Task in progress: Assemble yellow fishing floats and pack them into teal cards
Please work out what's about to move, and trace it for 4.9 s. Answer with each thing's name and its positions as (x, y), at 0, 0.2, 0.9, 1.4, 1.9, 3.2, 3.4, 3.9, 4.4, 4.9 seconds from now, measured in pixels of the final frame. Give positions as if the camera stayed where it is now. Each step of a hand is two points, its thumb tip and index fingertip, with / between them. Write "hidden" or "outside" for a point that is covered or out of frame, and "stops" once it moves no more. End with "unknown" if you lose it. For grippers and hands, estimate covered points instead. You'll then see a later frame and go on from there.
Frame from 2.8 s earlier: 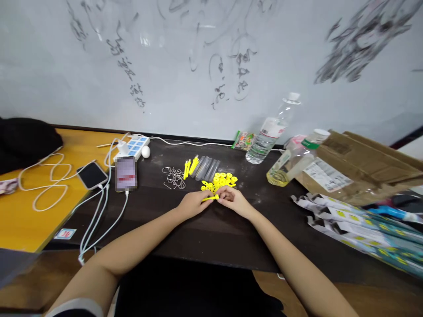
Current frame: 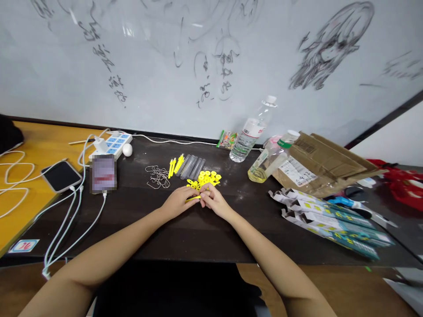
yellow plastic float stem: (193, 198) (194, 193) (194, 201) (194, 210) (193, 208) (191, 202) (189, 199) stops
small yellow plastic cap: (201, 196) (213, 183) (197, 188) hidden hidden hidden hidden hidden hidden hidden
thin rubber band: hidden hidden hidden hidden hidden (164, 188) (164, 186) (198, 196) stops
left hand: (199, 200)/(201, 199) (196, 195)/(199, 193) (196, 203)/(197, 203) (196, 215)/(196, 214) (196, 212)/(199, 210) (194, 204)/(196, 203) (192, 201)/(195, 199) (191, 198)/(191, 199) (194, 201)/(194, 202) (193, 198)/(191, 203)
right hand: (201, 194)/(202, 193) (209, 186)/(208, 187) (199, 189)/(197, 187) (167, 172)/(168, 173) (162, 173)/(162, 168) (169, 188)/(167, 187) (170, 185)/(168, 186) (199, 194)/(203, 196) (196, 193)/(199, 194) (200, 197)/(196, 194)

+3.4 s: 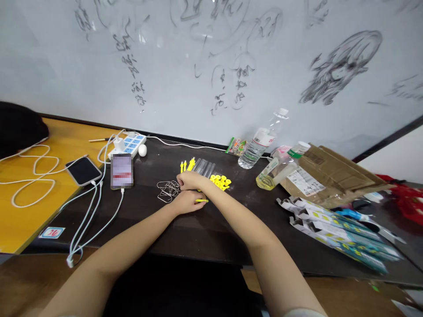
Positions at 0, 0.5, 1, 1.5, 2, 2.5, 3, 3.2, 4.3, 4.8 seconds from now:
thin rubber band: (178, 187) (211, 198) (210, 200) (210, 199) (210, 196) (210, 197) (208, 200) stops
left hand: (204, 203)/(206, 201) (203, 199)/(202, 200) (206, 202)/(206, 204) (206, 199)/(203, 204) (204, 194)/(205, 197) (206, 196)/(207, 199) (207, 192)/(205, 196) (204, 187)/(205, 191) (210, 195)/(205, 197) (209, 193)/(205, 196)
right hand: (183, 186)/(181, 186) (212, 196)/(215, 198) (210, 195)/(212, 197) (213, 199)/(209, 195) (212, 193)/(214, 198) stops

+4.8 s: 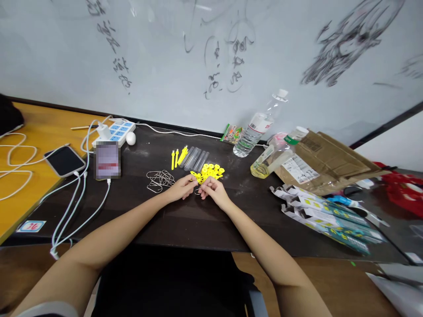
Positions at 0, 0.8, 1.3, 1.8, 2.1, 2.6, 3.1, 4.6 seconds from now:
left hand: (200, 182)/(195, 185) (198, 189)/(195, 192) (199, 189)/(195, 192) (201, 190)/(198, 193) (199, 192)/(194, 196) (196, 195)/(193, 199) (195, 194)/(192, 198) (196, 189)/(195, 189)
right hand: (201, 185)/(205, 187) (201, 185)/(206, 187) (200, 185)/(205, 188) (201, 184)/(207, 187) (200, 188)/(204, 190) (200, 195)/(203, 197) (199, 193)/(201, 195) (201, 188)/(203, 191)

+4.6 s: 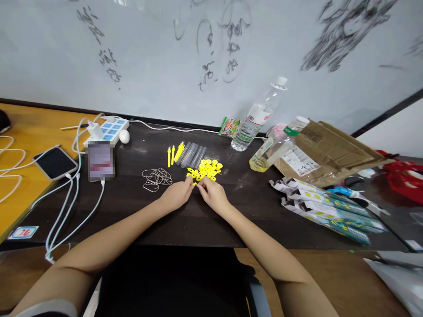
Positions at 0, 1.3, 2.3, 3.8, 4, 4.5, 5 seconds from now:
thin rubber band: hidden hidden (202, 199) hidden hidden (168, 204) (171, 208)
left hand: (193, 187)/(192, 186) (199, 190)/(192, 195) (197, 193)/(195, 191) (191, 171)/(196, 166) (191, 171)/(196, 166) (196, 179)/(197, 182) (195, 184)/(198, 186)
right hand: (198, 186)/(200, 189) (202, 184)/(197, 184) (198, 184)/(202, 190) (192, 194)/(193, 194) (189, 198)/(191, 199) (221, 173)/(217, 171) (216, 175)/(212, 171)

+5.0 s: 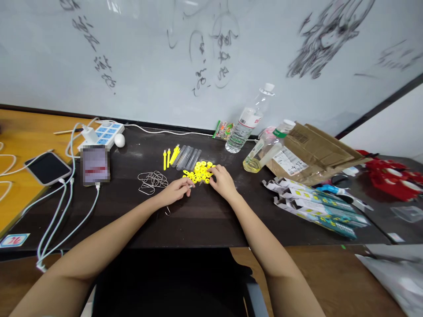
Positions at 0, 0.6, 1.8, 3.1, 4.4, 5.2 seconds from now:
short yellow plastic float piece: hidden (199, 179) (200, 186) stops
right hand: (211, 177)/(207, 173) (198, 181)/(197, 179) (201, 177)/(203, 179) (198, 188)/(198, 188) stops

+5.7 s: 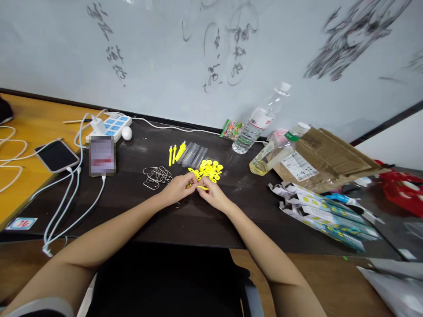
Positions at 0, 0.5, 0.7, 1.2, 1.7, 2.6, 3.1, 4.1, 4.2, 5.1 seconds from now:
yellow plastic float stem: (188, 187) (178, 200) (178, 200) (179, 202) (178, 202) (178, 202) (177, 204) (178, 203) (178, 203) (182, 209)
thin rubber band: (177, 205) (181, 207) (181, 207) (182, 209) (181, 212) (180, 212) (180, 213) (178, 212) (178, 212) (187, 216)

